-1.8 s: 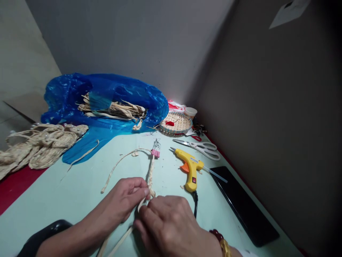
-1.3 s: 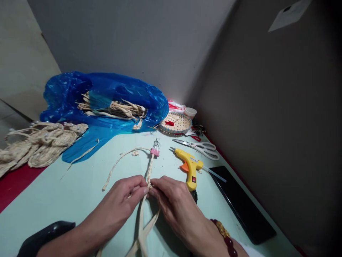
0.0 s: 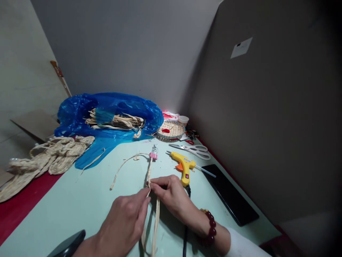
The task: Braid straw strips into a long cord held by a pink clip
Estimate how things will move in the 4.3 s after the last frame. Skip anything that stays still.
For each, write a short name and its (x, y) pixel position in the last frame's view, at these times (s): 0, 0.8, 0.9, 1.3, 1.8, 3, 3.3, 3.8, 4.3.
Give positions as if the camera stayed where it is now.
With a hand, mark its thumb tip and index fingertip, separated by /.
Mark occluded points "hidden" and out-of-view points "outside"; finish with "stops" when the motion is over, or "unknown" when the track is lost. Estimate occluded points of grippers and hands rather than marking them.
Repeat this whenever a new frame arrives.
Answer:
left hand: (148, 197)/(154, 196) (150, 181)/(149, 186) (156, 184)/(153, 193) (153, 183)/(148, 190) (152, 188)/(147, 195) (146, 189)/(144, 200) (149, 200)/(149, 212) (146, 212)/(152, 216) (156, 189)/(155, 193)
right hand: (151, 185)/(160, 198) (150, 183)/(150, 198) (151, 183)/(150, 200) (155, 186)/(160, 199) (151, 200)/(149, 204) (150, 188)/(150, 193) (152, 189)/(149, 194) (148, 191)/(147, 194) (152, 187)/(147, 193)

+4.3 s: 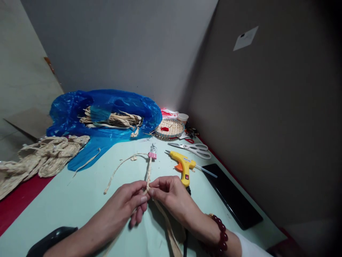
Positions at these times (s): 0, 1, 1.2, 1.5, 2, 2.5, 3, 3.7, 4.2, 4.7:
left hand: (154, 192)/(153, 196) (147, 192)/(141, 204) (148, 189)/(142, 202) (150, 192)/(146, 205) (147, 191)/(140, 209) (150, 195)/(148, 215) unknown
right hand: (149, 190)/(144, 196) (149, 227)/(142, 217) (151, 192)/(151, 198) (146, 189)/(145, 202) (146, 191)/(144, 204) (150, 194)/(150, 209) (147, 193)/(146, 209) (149, 193)/(144, 209) (148, 194)/(142, 209) (149, 196)/(157, 212)

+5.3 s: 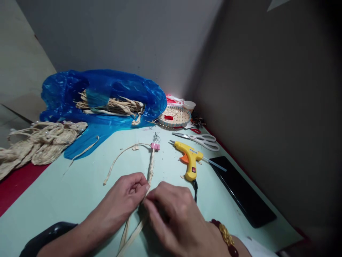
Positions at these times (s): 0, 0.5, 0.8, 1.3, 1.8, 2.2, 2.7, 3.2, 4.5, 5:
left hand: (152, 186)/(145, 195) (152, 192)/(145, 195) (151, 188)/(145, 194) (149, 191)/(146, 202) (151, 204)/(150, 217) (150, 211)/(151, 215) (151, 181)/(152, 183) (153, 181)/(148, 191) (154, 179)/(149, 168) (157, 178)/(151, 184)
right hand: (150, 205)/(148, 211) (139, 225)/(150, 221) (164, 174)/(169, 184) (148, 186)/(148, 199) (152, 188)/(161, 203) (148, 190)/(143, 204) (152, 188)/(146, 207) (152, 190)/(151, 207) (155, 181)/(159, 196) (152, 188)/(153, 203)

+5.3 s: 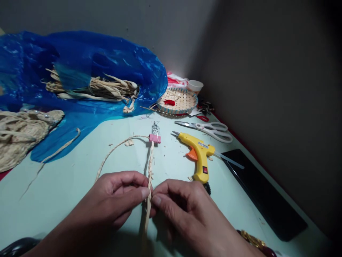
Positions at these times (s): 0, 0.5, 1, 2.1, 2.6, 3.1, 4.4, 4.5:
right hand: (152, 194)/(151, 215) (150, 197)/(152, 208) (156, 196)/(155, 200) (147, 195)/(151, 202) (149, 193)/(151, 199) (146, 192)/(152, 200) (148, 196)/(153, 195) (148, 196)/(153, 194)

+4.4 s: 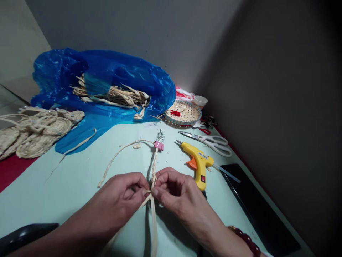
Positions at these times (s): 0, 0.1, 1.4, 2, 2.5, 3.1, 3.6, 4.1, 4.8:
left hand: (152, 188)/(149, 200) (155, 188)/(150, 199) (154, 196)/(147, 205) (149, 189)/(135, 212) (139, 220)/(151, 213) (151, 194)/(148, 192) (152, 194)/(153, 194) (155, 196)/(146, 212) (154, 198)/(147, 208)
right hand: (152, 193)/(156, 192) (152, 192)/(156, 192) (153, 195)/(146, 198) (152, 194)/(146, 193) (152, 191)/(146, 203) (150, 198)/(143, 196) (154, 196)/(141, 199) (167, 204)/(159, 214) (153, 223)/(150, 231)

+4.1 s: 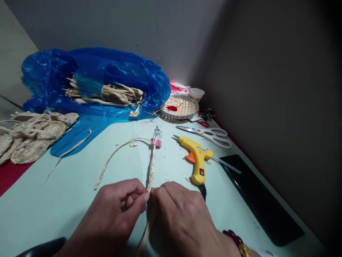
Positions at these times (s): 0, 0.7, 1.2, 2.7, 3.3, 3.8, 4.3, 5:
left hand: (152, 193)/(144, 210) (150, 195)/(144, 206) (151, 195)/(147, 201) (134, 199)/(143, 207) (152, 187)/(142, 198) (153, 187)/(142, 199) (148, 194)/(138, 208) (136, 198)/(138, 215)
right hand: (164, 200)/(157, 211) (150, 220)/(148, 228) (151, 194)/(149, 198) (142, 193)/(142, 197) (145, 196)/(143, 197) (152, 195)/(145, 194) (152, 194)/(148, 204) (148, 191)/(147, 196)

